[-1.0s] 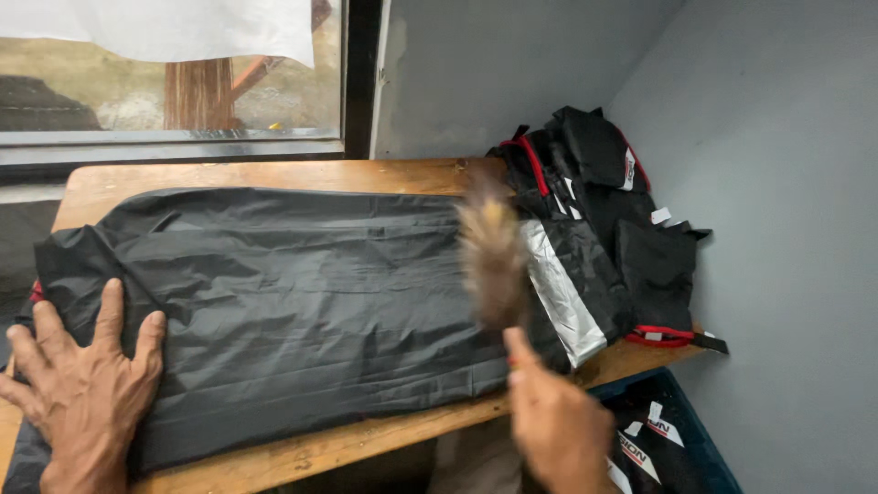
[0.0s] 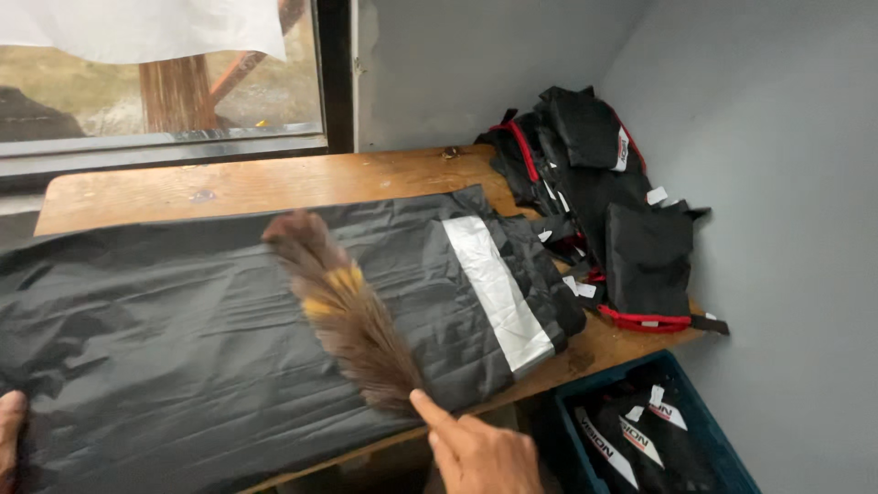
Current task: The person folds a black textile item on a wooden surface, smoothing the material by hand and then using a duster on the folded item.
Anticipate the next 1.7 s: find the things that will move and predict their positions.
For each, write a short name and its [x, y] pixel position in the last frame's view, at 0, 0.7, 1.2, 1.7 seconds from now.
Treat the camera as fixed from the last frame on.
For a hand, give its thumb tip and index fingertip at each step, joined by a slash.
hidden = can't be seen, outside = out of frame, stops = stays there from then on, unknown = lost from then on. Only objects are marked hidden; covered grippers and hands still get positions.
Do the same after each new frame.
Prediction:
brown feather duster with red handle: [354, 327] [428, 274] [625, 193] [615, 187]
right hand: [442, 435]/[426, 387] [519, 379]/[509, 338] [632, 265]/[642, 249] [276, 332]/[289, 267]

